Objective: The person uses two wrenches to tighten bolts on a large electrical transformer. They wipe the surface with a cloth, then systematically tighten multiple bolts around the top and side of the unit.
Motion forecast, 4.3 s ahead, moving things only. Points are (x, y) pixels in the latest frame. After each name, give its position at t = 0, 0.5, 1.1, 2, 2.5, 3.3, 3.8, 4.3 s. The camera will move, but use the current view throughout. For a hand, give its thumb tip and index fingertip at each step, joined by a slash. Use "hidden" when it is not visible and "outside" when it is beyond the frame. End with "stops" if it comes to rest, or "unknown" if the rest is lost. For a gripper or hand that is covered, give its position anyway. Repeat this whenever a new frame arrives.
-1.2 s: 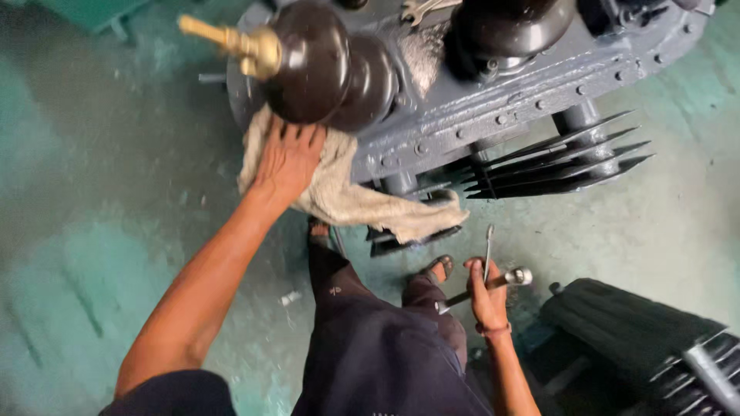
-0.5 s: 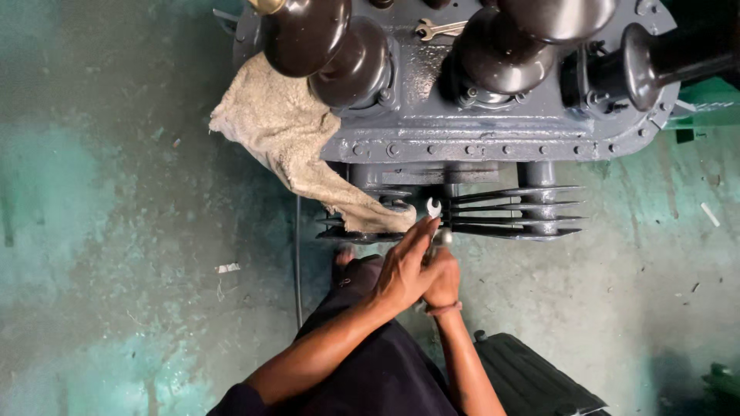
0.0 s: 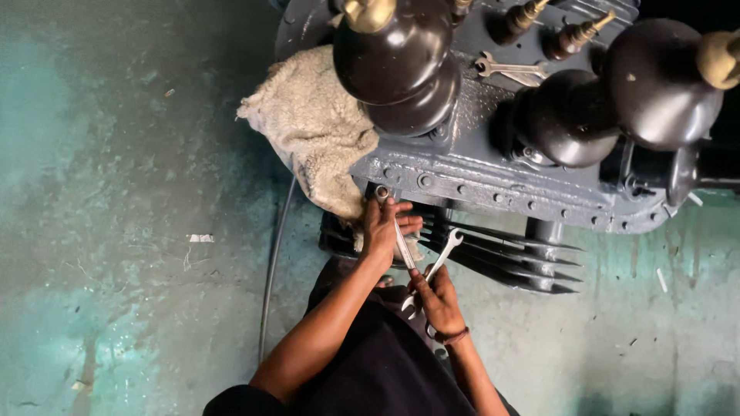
long ring wrench: (407, 257) (386, 248) (374, 241) (388, 243) (416, 251) (427, 234) (417, 237) (424, 234)
open-end wrench: (434, 270) (411, 262) (437, 221) (417, 212) (412, 217) (455, 238) (441, 245) (449, 195)
left hand: (391, 201)/(397, 201) (382, 177)/(384, 176) (375, 179)/(380, 170) (386, 274)/(400, 299) (433, 270)/(449, 285) (415, 195)/(404, 178) (403, 179)/(400, 166) (422, 243)/(447, 256)
right hand: (413, 272)/(420, 271) (399, 262)/(400, 265) (438, 221)/(440, 234) (429, 207)/(434, 237) (423, 215)/(428, 243) (438, 263)/(451, 261) (427, 271)/(436, 267) (457, 194)/(467, 220)

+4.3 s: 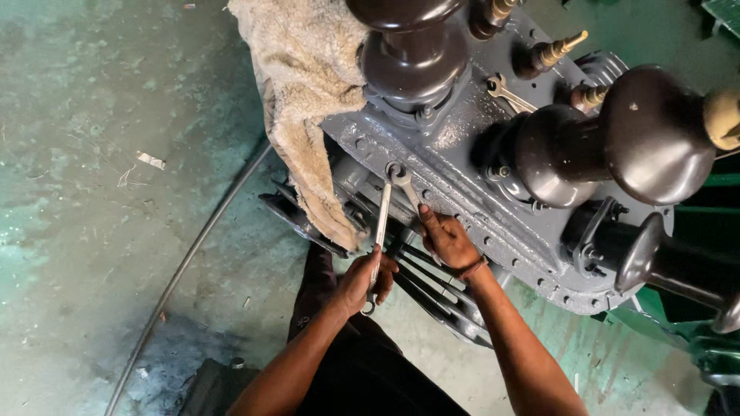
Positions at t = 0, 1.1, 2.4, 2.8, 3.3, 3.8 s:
long ring wrench: (379, 240) (396, 271) (385, 243) (387, 249) (387, 263) (393, 248)
open-end wrench: (419, 208) (408, 239) (410, 210) (413, 215) (412, 230) (424, 236)
left hand: (373, 247)/(393, 271) (386, 269)/(407, 286) (377, 242)/(386, 262) (380, 249)/(395, 271) (377, 265)/(387, 296) (393, 201)/(385, 181)
right hand: (427, 209)/(425, 241) (415, 238)/(414, 275) (419, 208)/(413, 236) (421, 215)/(418, 246) (417, 230)/(420, 265) (430, 243)/(427, 271)

